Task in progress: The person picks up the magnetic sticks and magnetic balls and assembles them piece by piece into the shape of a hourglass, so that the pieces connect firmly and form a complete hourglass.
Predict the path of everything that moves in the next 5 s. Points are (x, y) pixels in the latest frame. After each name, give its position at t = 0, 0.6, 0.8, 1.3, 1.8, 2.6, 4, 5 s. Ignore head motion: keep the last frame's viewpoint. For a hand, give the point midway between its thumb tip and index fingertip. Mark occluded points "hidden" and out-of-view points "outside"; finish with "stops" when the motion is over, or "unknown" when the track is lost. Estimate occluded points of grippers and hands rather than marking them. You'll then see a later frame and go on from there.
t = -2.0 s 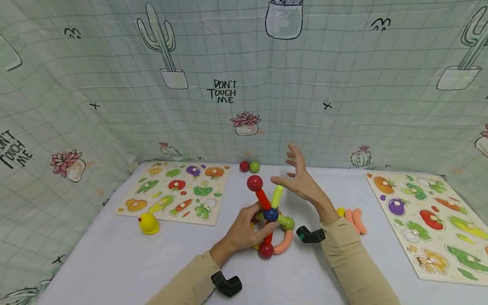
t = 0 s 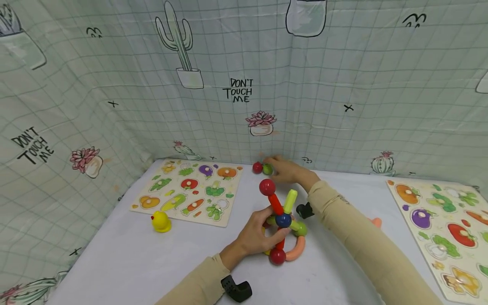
green magnetic ball: (268, 169) (276, 172) (280, 170) (296, 167) (302, 172) (301, 179) (289, 181) (299, 176)
left hand: (288, 221) (289, 221) (290, 221) (290, 222) (290, 221) (290, 221) (294, 218) (301, 211)
right hand: (267, 170) (274, 175) (278, 172) (292, 171) (297, 176) (296, 182) (286, 182) (352, 214)

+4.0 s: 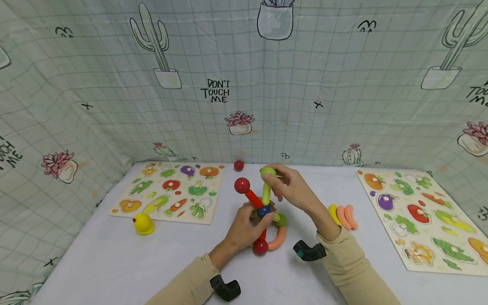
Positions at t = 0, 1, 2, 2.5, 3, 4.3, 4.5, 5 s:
multicolored magnetic stick-and-ball assembly: (264, 213) (270, 205) (274, 204) stops
green magnetic ball: (268, 175) (277, 170) (282, 169) stops
yellow curved magnetic stick: (333, 213) (333, 213) (326, 216) (320, 198) (308, 167) (271, 146) (265, 149) (261, 158)
left hand: (274, 209) (281, 202) (284, 203) stops
right hand: (266, 175) (326, 202) (325, 215) (316, 198) (306, 169) (272, 149) (267, 152) (265, 157)

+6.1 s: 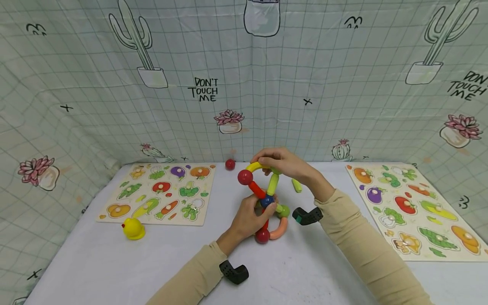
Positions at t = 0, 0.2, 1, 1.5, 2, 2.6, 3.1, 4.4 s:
light green straight magnetic stick: (297, 185) (297, 185) (297, 185) (295, 181) (290, 184) (291, 177) (293, 175) (282, 183)
right hand: (257, 162) (260, 156) (290, 172) (293, 179) (288, 180) (290, 171) (294, 169) (285, 177)

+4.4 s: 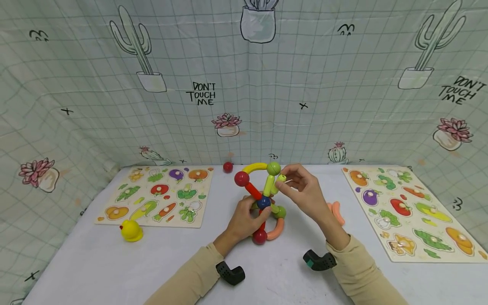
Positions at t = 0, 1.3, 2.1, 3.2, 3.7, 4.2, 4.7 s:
light green straight magnetic stick: (278, 185) (269, 193) stops
right hand: (281, 180) (269, 191) (290, 168) (261, 168) (242, 168) (231, 168) (232, 175)

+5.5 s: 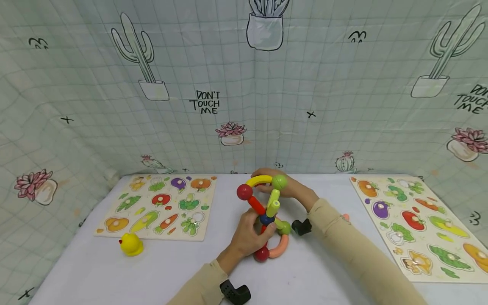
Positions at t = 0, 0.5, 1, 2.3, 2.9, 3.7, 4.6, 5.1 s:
red magnetic ball: (258, 177) (275, 174) (295, 183) (287, 196) (283, 201) (280, 196) stops
pink curved magnetic stick: hidden hidden hidden hidden hidden (340, 232) (339, 231) (327, 230)
right hand: (255, 184) (274, 179) (292, 182) (285, 194) (281, 200) (320, 207) (333, 223) (325, 227)

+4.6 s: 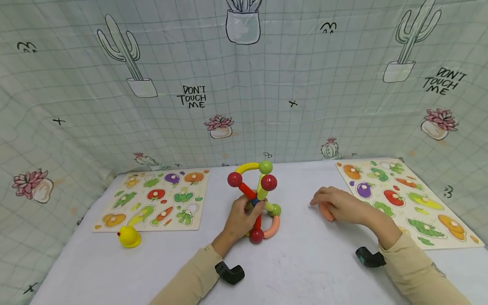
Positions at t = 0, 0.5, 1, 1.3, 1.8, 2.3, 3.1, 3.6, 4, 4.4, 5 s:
red magnetic ball: (268, 182) (269, 182) (269, 183) (269, 182) (269, 183) (269, 183) (269, 183) (269, 184) (273, 186) (284, 190) (284, 187)
pink curved magnetic stick: (325, 211) (314, 211) (298, 201) (290, 189) (280, 177) (283, 179) (277, 177) (274, 174) stops
right hand: (320, 205) (313, 209) (297, 201) (288, 189) (277, 175) (285, 175) (279, 172) stops

